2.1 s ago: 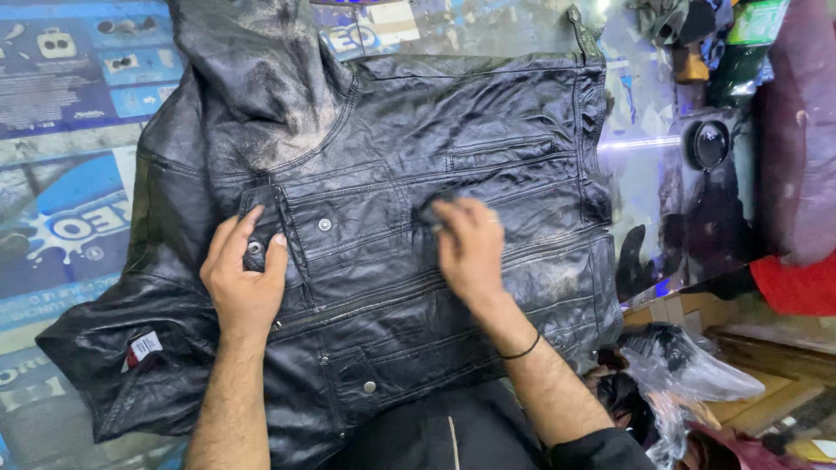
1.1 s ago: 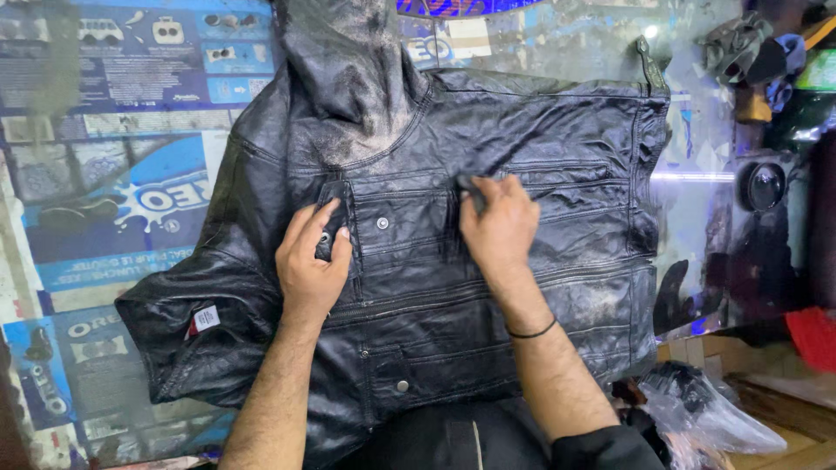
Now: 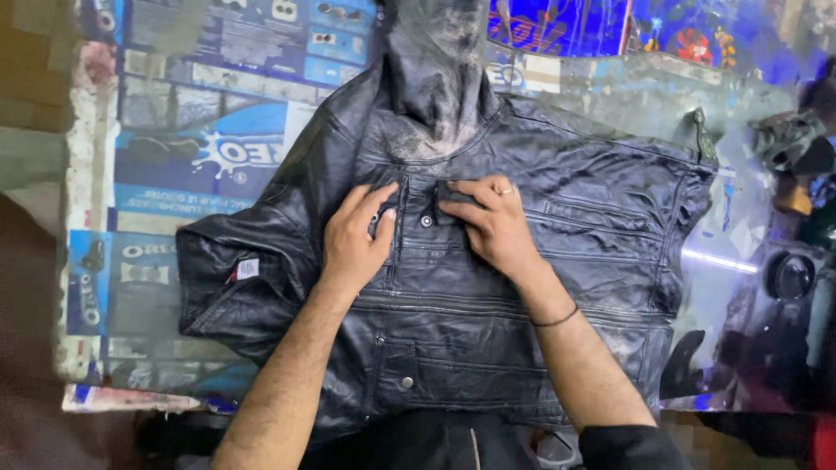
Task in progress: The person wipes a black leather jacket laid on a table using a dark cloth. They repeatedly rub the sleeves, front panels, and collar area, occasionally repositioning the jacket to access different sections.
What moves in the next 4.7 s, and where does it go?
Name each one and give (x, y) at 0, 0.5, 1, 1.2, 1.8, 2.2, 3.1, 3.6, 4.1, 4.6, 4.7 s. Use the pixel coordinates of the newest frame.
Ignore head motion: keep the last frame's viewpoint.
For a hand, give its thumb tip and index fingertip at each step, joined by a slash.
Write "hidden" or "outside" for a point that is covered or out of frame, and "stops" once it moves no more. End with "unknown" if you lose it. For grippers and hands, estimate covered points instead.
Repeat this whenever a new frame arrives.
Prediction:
black leather jacket: (444, 248) (452, 257) (455, 252) (457, 257) (460, 252) (460, 251) (457, 253) (457, 252) (468, 252) (460, 254) (459, 253)
small dark cloth: (451, 200) (434, 168) (431, 173) (482, 193) (501, 191) (543, 201) (548, 213) (552, 181) (503, 155) (493, 203) (542, 170)
left hand: (392, 213)/(393, 184) (391, 198)/(387, 183) (391, 195)/(389, 180) (392, 198)/(390, 183) (391, 196)/(390, 183) (391, 195)/(389, 183) (392, 199)/(388, 179) (452, 175)/(466, 154) (462, 138)/(495, 96) (460, 137)/(490, 97) (459, 139)/(490, 101)
right hand: (479, 213)/(464, 196) (460, 195)/(434, 185) (466, 200)/(447, 200) (493, 207)/(478, 208) (529, 209)/(513, 209) (564, 217)/(547, 217) (577, 225)/(551, 225) (545, 207)/(541, 190) (511, 171)/(499, 159) (520, 198)/(502, 189) (538, 192)/(522, 184)

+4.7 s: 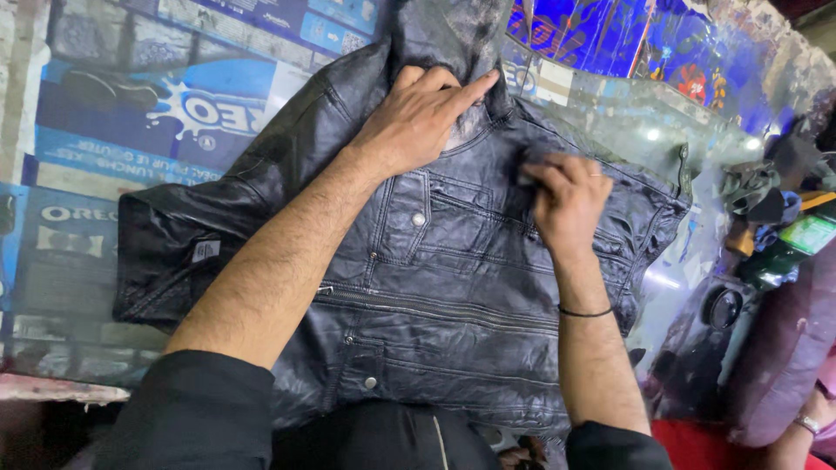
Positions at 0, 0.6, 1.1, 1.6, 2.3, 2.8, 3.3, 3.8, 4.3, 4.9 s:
black leather jacket: (428, 243) (429, 251) (432, 248) (435, 251) (433, 246) (434, 251) (433, 254) (433, 253) (439, 251) (454, 254)
small dark cloth: (533, 166) (541, 150) (527, 181) (436, 177) (514, 153) (421, 179) (447, 174) (426, 172) (495, 185) (461, 157)
left hand: (450, 115)/(492, 76) (451, 118)/(492, 81) (450, 133)/(485, 102) (427, 129)/(429, 71) (422, 197)/(433, 103) (367, 192)/(394, 105) (368, 196)/(362, 91) (365, 200)/(364, 99) (369, 200)/(373, 98) (424, 121)/(425, 65)
right hand: (524, 190)/(509, 178) (530, 180)/(523, 161) (516, 205)/(516, 185) (448, 188)/(451, 162) (491, 169)/(500, 147) (425, 192)/(434, 170) (426, 177)/(436, 160) (418, 174)/(429, 157) (483, 194)/(490, 175) (470, 182)/(465, 156)

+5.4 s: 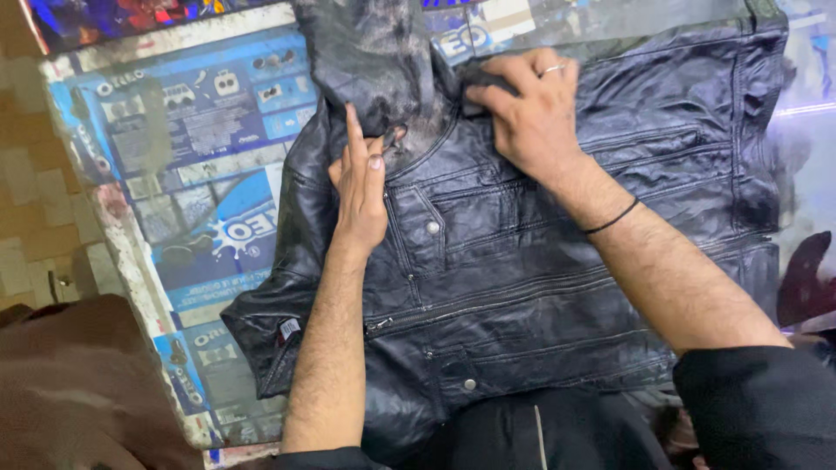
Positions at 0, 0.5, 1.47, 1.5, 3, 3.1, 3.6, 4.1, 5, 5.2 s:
black leather jacket: (468, 240) (457, 232) (477, 220) (474, 222) (423, 235) (423, 234) (435, 223) (446, 216) stops
small dark cloth: (479, 84) (720, 179) outside outside (369, 172) (390, 144) (485, 110) (437, 121) (521, 30) (545, 6)
left hand: (375, 156)/(350, 108) (370, 149)/(335, 103) (433, 203)/(378, 177) (427, 202)/(373, 176) (339, 189)/(334, 181) (338, 189)/(332, 181) (344, 187)/(340, 178) stops
right hand: (495, 106)/(475, 102) (716, 195)/(727, 170) outside outside (385, 169)/(377, 148) (390, 165)/(382, 143) (481, 144)/(470, 118) (469, 104)/(441, 92) (539, 65)/(514, 61) (559, 37)/(532, 34)

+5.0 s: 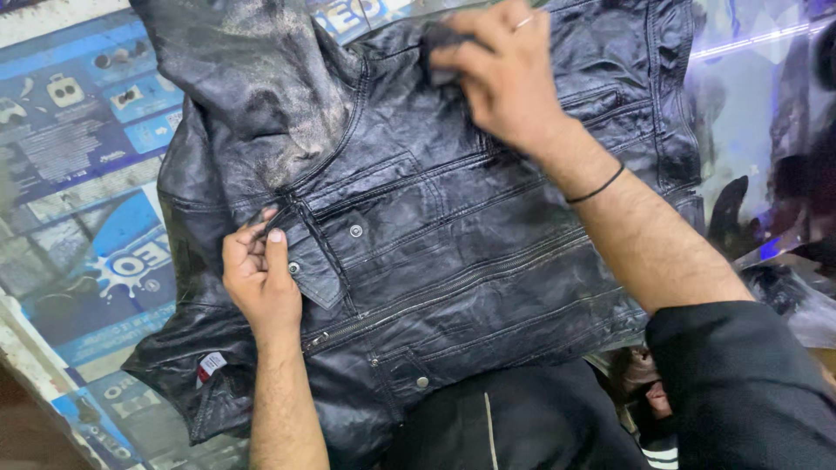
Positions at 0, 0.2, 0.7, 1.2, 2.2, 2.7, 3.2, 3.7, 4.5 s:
small dark cloth: (444, 52) (467, 28) (620, 70) (498, 61) (496, 43) (532, 103) (494, 52) (482, 106) (376, 109)
left hand: (274, 233)/(266, 225) (277, 235)/(269, 227) (279, 230)/(271, 223) (280, 229)/(271, 223) (282, 229)/(268, 215) (308, 246)/(264, 216) (298, 258)/(255, 226) stops
right hand: (468, 87)/(441, 86) (485, 59)/(456, 59) (605, 90)/(596, 67) (511, 76)/(504, 44) (504, 70)/(482, 61) (552, 110)/(541, 87) (501, 75)/(488, 53) (473, 133)/(458, 110) (398, 126)/(377, 102)

